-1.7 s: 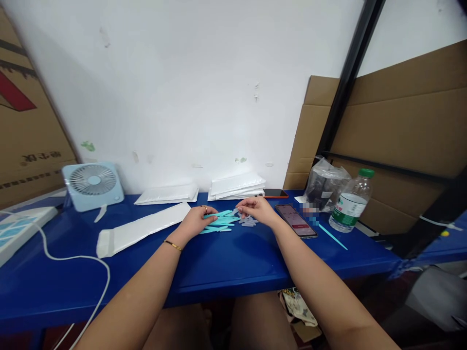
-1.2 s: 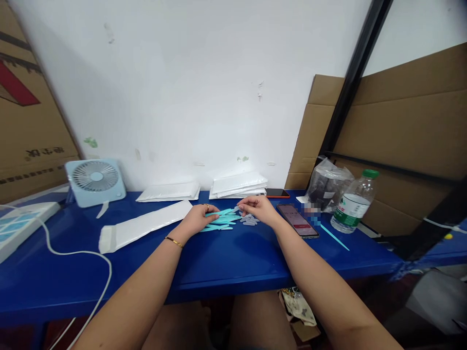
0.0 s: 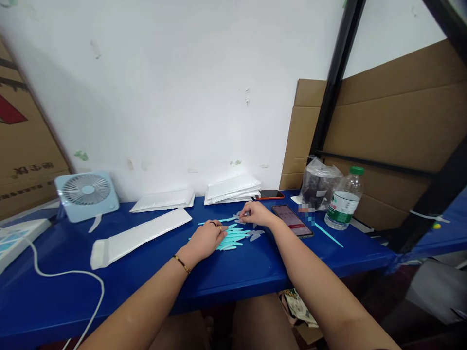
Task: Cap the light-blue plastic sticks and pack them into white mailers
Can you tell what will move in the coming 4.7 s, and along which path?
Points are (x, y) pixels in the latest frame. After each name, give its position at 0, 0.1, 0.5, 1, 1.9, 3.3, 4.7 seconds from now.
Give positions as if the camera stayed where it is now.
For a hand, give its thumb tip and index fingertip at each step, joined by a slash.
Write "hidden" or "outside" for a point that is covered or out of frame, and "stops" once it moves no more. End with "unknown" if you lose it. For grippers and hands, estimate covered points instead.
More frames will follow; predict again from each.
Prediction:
pile of light-blue plastic sticks: (231, 237) (228, 237) (221, 240) stops
left hand: (228, 232)/(230, 229) (225, 230)/(227, 229) (221, 224)/(221, 227) (218, 221)/(218, 224) (216, 222)/(218, 216) (215, 220)/(217, 218) (216, 229)/(214, 231)

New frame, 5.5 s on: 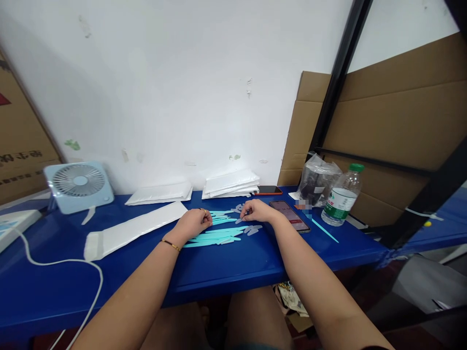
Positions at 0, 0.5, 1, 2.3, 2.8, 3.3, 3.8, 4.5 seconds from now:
right hand: (246, 220)/(242, 218) (247, 218)/(244, 219) (244, 219)/(241, 221) (244, 218)/(241, 218) (244, 217)/(241, 219) (238, 218)/(236, 219) (244, 215)/(241, 213) (240, 206)/(237, 203)

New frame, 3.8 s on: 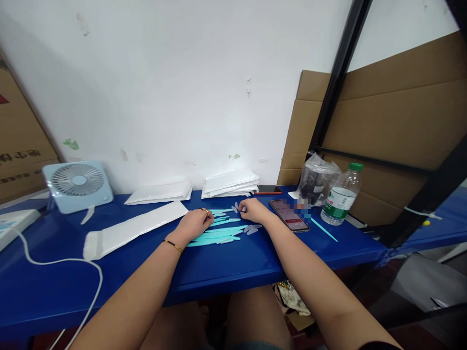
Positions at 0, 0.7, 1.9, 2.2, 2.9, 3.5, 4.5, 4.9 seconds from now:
left hand: (212, 220)/(210, 224) (214, 214)/(213, 217) (214, 213)/(217, 212) (214, 211)/(218, 211) (215, 212)/(218, 211) (215, 211)/(217, 210) (217, 215)/(217, 213) (216, 218)/(217, 218)
right hand: (244, 214)/(240, 212) (239, 205)/(236, 203) (231, 208)/(230, 207) (232, 206)/(231, 205) (229, 208)/(229, 206) (231, 206)/(231, 205) (237, 202)/(235, 201) (245, 205)/(242, 204)

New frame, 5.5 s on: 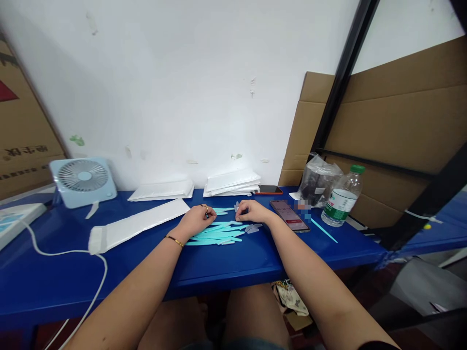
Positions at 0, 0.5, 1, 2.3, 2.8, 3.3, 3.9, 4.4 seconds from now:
right hand: (237, 219)/(237, 218) (238, 212)/(233, 209) (251, 205)/(241, 201) (236, 207)/(233, 207) (233, 207)/(229, 207) (242, 201)/(238, 200) (242, 206)/(239, 207) (242, 210)/(240, 210)

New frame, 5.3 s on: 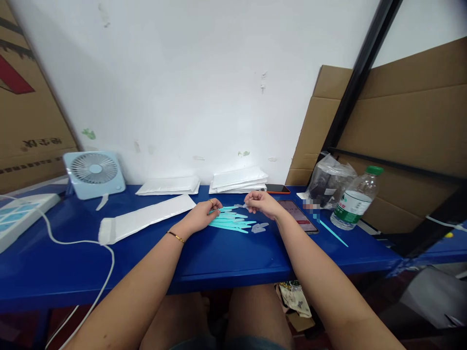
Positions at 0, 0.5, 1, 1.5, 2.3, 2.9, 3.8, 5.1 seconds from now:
light-blue plastic stick: hidden hidden hidden hidden (229, 228) (228, 223) (220, 230) (220, 230)
clear plastic cap: (246, 204) (238, 205) (234, 209) hidden hidden hidden hidden hidden
left hand: (220, 212)/(221, 210) (221, 212)/(222, 211) (223, 213)/(224, 212) (219, 213)/(222, 210) (221, 216)/(218, 220) (226, 222)/(223, 224) stops
right hand: (247, 204)/(246, 202) (243, 205)/(242, 203) (237, 211)/(237, 208) (238, 223)/(236, 218) (248, 207)/(245, 206) (247, 208)/(245, 208) (241, 219)/(241, 221) (242, 224)/(240, 220)

